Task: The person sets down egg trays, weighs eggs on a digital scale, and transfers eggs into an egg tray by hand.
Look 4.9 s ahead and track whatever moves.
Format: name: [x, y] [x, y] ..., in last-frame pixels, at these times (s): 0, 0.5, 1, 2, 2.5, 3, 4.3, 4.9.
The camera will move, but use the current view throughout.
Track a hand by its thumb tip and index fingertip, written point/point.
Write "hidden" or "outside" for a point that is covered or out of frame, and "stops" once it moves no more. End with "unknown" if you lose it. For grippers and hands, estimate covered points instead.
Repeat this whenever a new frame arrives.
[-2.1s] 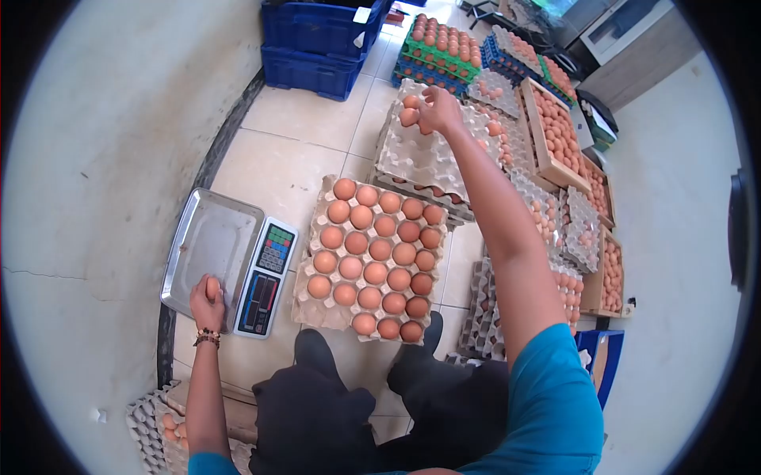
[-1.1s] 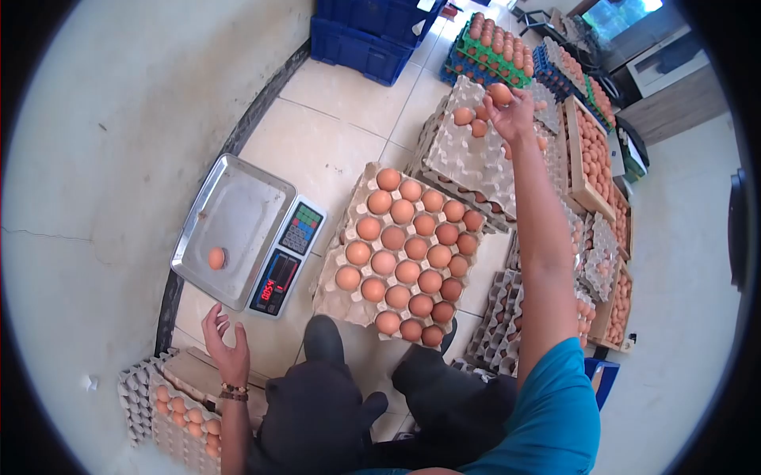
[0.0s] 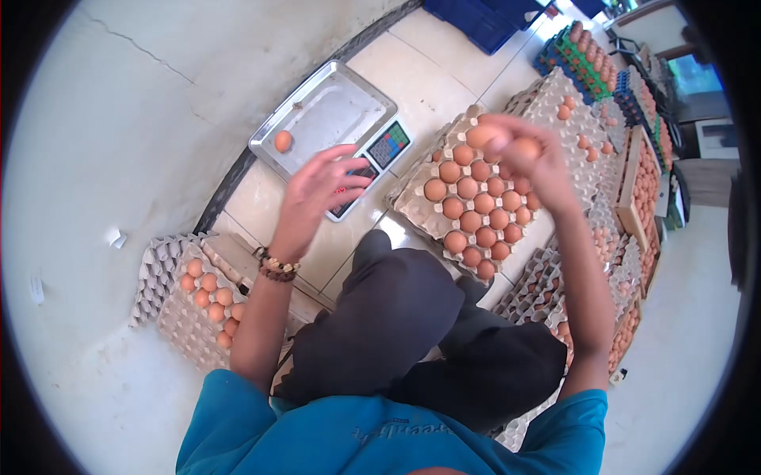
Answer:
brown egg: [283, 141] [283, 141] [283, 141] [283, 141] [283, 141] [283, 141] [204, 231] [175, 304]
brown egg: [480, 137] [375, 225] [337, 229] [204, 332] [198, 329] stops
brown egg: [523, 151] [457, 242] [436, 250] [462, 208] [278, 391] [184, 317] [187, 306] [187, 306]
left hand: [339, 168]/[352, 149] [349, 227]/[389, 195] [312, 222]/[357, 199] [201, 333]/[190, 322] [296, 401]/[273, 352] [192, 314]/[182, 305] [218, 241]/[198, 216] [182, 304]/[174, 292]
right hand: [494, 142]/[485, 127] [453, 200]/[417, 204] [463, 238]/[432, 206] [479, 195]/[467, 176] [287, 397]/[268, 382] [314, 382]/[305, 359] [442, 329]/[443, 303] [521, 287]/[523, 260]

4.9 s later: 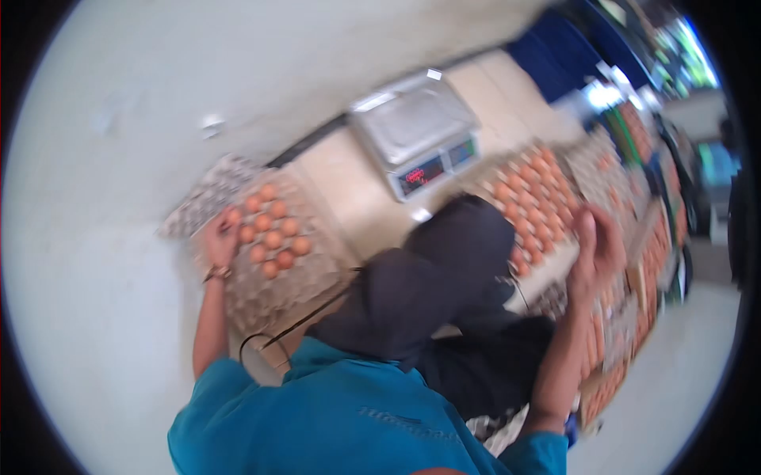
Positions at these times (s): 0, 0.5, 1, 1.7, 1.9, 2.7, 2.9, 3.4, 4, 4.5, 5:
brown egg: [233, 217] [293, 195] [293, 195] [293, 195] [293, 195] [293, 195] [293, 195] hidden hidden hidden hidden
brown egg: hidden [518, 239] [513, 237] [568, 444] hidden hidden hidden hidden [665, 348] [611, 432] [571, 441]
empty cardboard egg tray: hidden [555, 415] [555, 415] [555, 415] [534, 420] [529, 425] [546, 431] [637, 309] [589, 258] [624, 312] [543, 419]
left hand: [239, 220]/[233, 208] [253, 192]/[249, 173] [358, 176]/[362, 153] [527, 256]/[550, 237] [509, 240]/[528, 223] [514, 236]/[529, 222] [508, 243]/[524, 230] [626, 235]/[624, 226] [605, 200]/[608, 203] [658, 273]/[657, 274] [564, 400]/[577, 383]
right hand: [587, 216]/[588, 203] [532, 236]/[532, 233] [513, 239]/[522, 237] [582, 429]/[578, 425] [534, 453]/[534, 454] [509, 442]/[531, 438] [529, 447]/[550, 442] [634, 374]/[666, 347] [648, 327]/[666, 308] [633, 414]/[621, 405] [489, 459]/[487, 460]

